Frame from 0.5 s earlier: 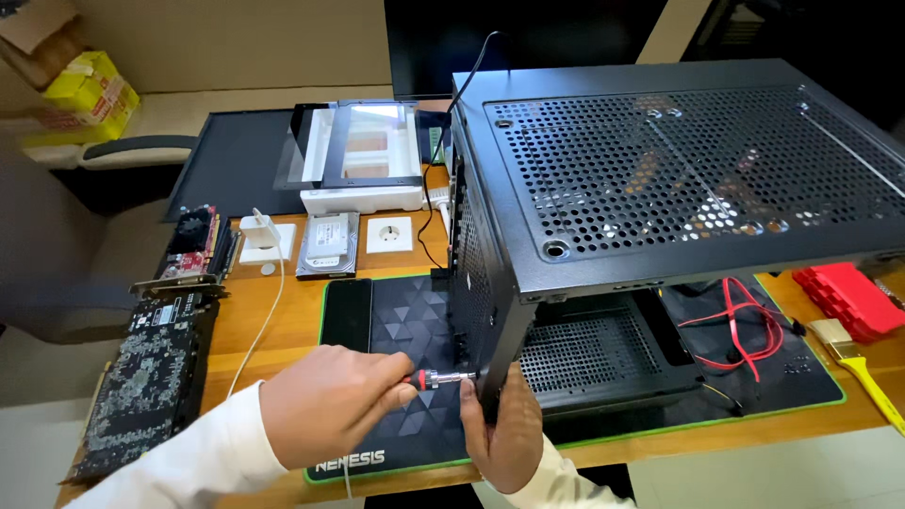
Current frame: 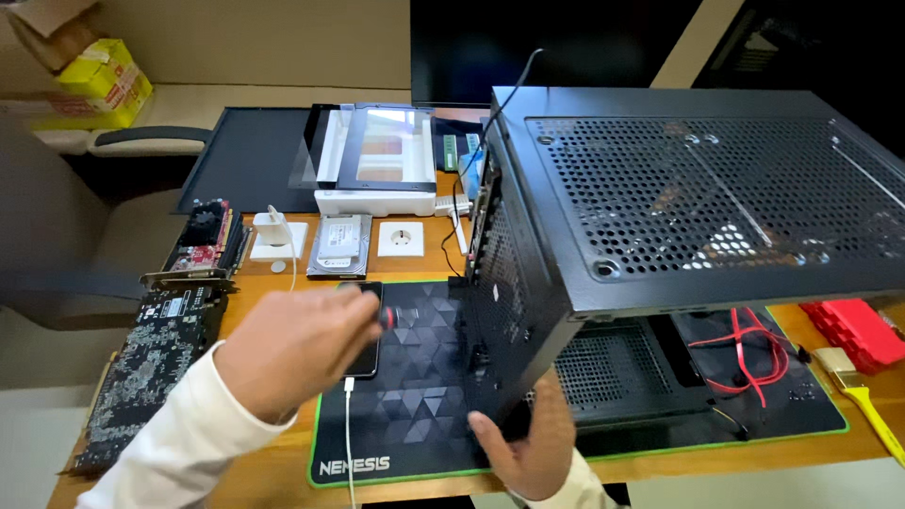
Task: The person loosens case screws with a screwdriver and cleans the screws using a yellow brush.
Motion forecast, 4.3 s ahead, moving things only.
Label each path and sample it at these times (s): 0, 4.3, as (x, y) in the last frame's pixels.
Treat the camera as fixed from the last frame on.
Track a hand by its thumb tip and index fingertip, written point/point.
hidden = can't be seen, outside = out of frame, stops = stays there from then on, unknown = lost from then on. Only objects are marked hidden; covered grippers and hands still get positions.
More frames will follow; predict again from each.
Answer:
red and black screwdriver: (382, 318) (411, 200)
left hand: (386, 338)/(363, 335) (402, 206)/(372, 209)
right hand: (483, 410)/(529, 362) (464, 420)/(520, 349)

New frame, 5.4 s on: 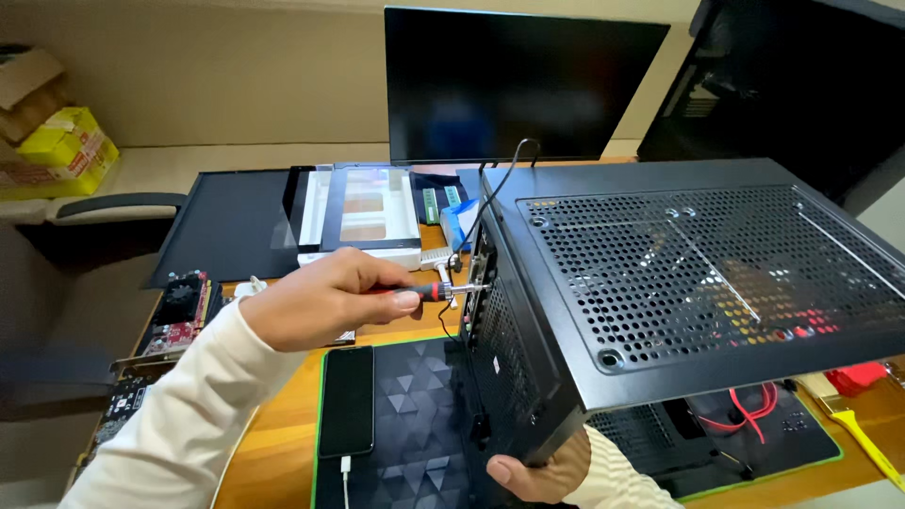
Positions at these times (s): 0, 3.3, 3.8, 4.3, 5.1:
left hand: (419, 301)/(409, 330) (409, 292)/(406, 283) (405, 282)/(401, 269) (401, 296)/(401, 291) (409, 284)/(395, 276)

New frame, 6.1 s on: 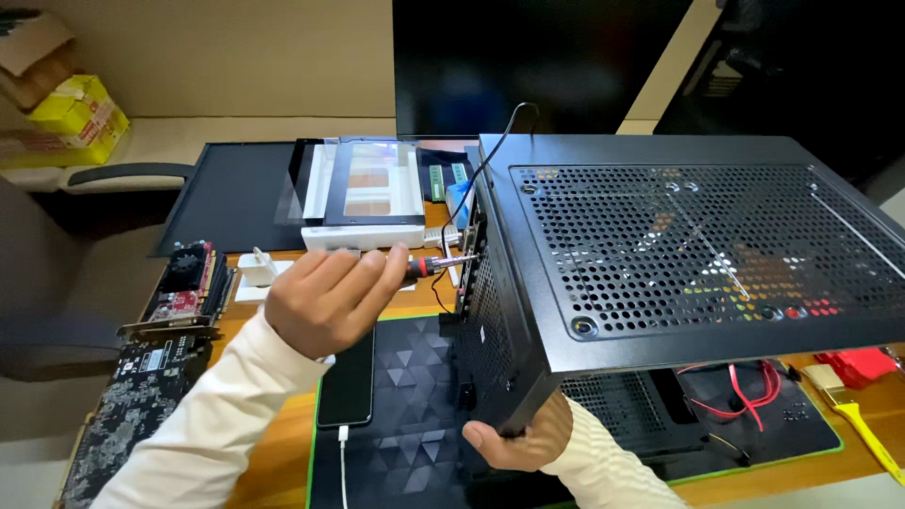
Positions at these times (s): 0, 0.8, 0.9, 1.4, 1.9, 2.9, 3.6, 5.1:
red and black screwdriver: (414, 267) (411, 250) (411, 248) (409, 254) (410, 254) (411, 251) (412, 256) (413, 259)
left hand: (404, 259)/(402, 252) (415, 261)/(382, 281) (411, 260)/(380, 264) (413, 266)/(383, 252) (412, 266)/(376, 287) (415, 258)/(372, 275) (418, 266)/(387, 255) (404, 257)/(393, 261)

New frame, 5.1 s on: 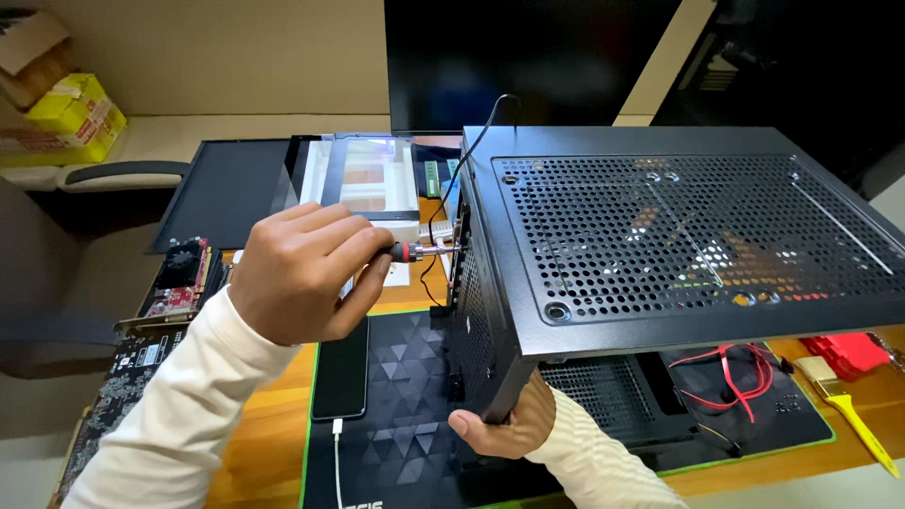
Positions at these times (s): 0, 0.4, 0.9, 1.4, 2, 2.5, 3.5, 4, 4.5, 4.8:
red and black screwdriver: (399, 252) (398, 252) (402, 254) (402, 256) (379, 252) (357, 256) (346, 327) (360, 405) (401, 437) (405, 394)
small metal case screw: (461, 249) (460, 248) (461, 250) (462, 252) hidden hidden (407, 290) (434, 391) (476, 418) hidden
left hand: (390, 250)/(379, 254) (391, 252)/(386, 246) (410, 263)/(401, 245) (392, 260)/(451, 245) (407, 256)/(448, 250) (432, 250)/(452, 252) (410, 300)/(398, 295) (433, 400)/(422, 386) (479, 432)/(479, 414) (412, 368)/(407, 361)
right hand: (454, 415)/(507, 424) (453, 417)/(508, 418) (454, 414)/(508, 414) (454, 419)/(482, 393) (458, 417)/(481, 390) (459, 414)/(480, 386) (530, 406)/(524, 391) (493, 428)/(514, 410) (516, 426)/(516, 417) (584, 405)/(578, 395)

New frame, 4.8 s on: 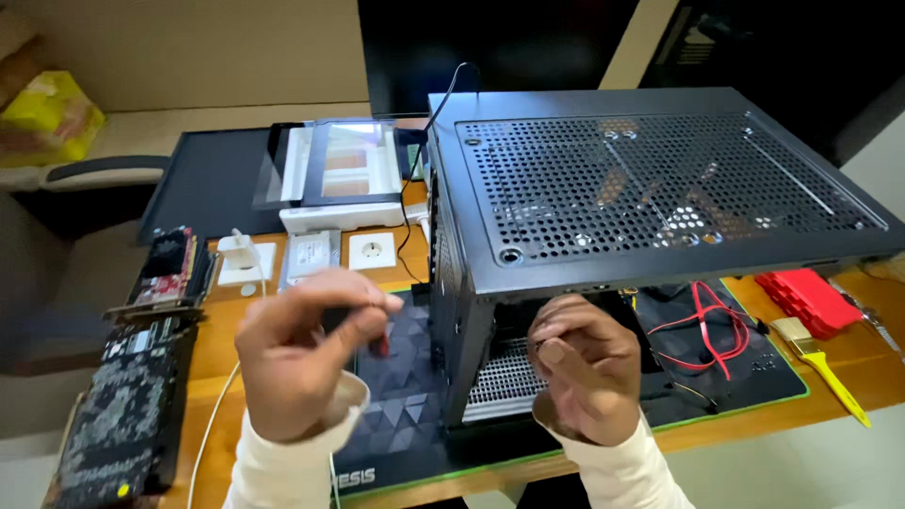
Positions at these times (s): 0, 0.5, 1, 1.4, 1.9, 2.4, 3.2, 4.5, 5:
yellow-handled brush: (817, 362) (817, 362) (817, 362) (817, 362) (817, 362) (817, 362) (817, 362) (879, 409) outside
left hand: (381, 314)/(377, 309) (366, 362)/(387, 366) (409, 403)/(405, 390) (482, 431)/(490, 420) (499, 400)/(505, 393) (514, 406)/(514, 389) (572, 399)/(578, 414) (822, 370)/(828, 364) (821, 395)/(828, 389)
right hand: (548, 349)/(544, 341) (540, 350)/(537, 348) (527, 358)/(526, 354) (525, 363)/(522, 363) (524, 385)/(525, 382) (520, 377)/(535, 382) (765, 408)/(757, 402) (887, 430)/(886, 427) outside

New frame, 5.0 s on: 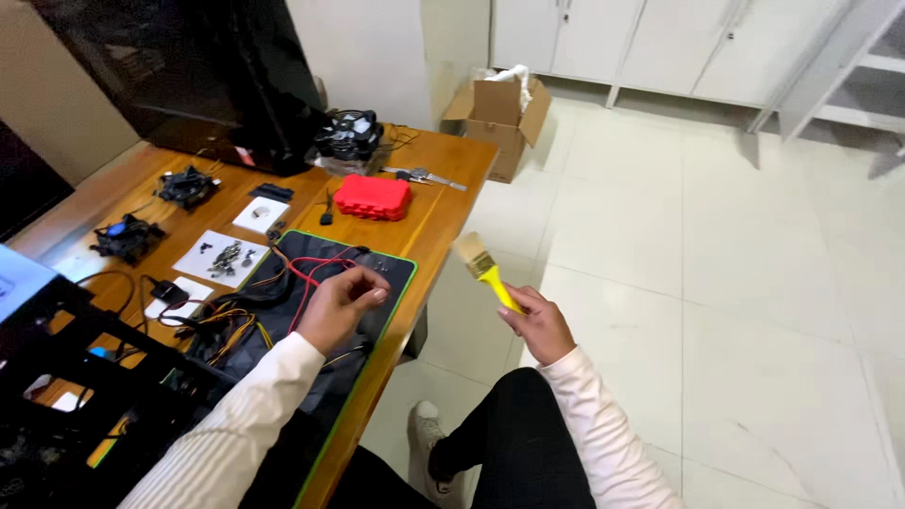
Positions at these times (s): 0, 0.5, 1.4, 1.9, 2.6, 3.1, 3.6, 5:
yellow-handled brush: (493, 280) (448, 296) (477, 324) (473, 329) (488, 331) (485, 335) (492, 330) (509, 314)
left hand: (388, 294)/(388, 286) (400, 296)/(400, 291) (412, 299)/(409, 292) (410, 300)/(409, 295) (422, 311)/(418, 301) (422, 311)/(415, 300) (422, 313)/(423, 302) (386, 283)/(393, 272)
right hand: (501, 309)/(501, 283) (468, 320)/(471, 290) (431, 311)/(437, 299) (433, 311)/(435, 304) (444, 313)/(447, 304) (440, 316)/(443, 305) (450, 307)/(454, 297) (473, 305)/(473, 296)

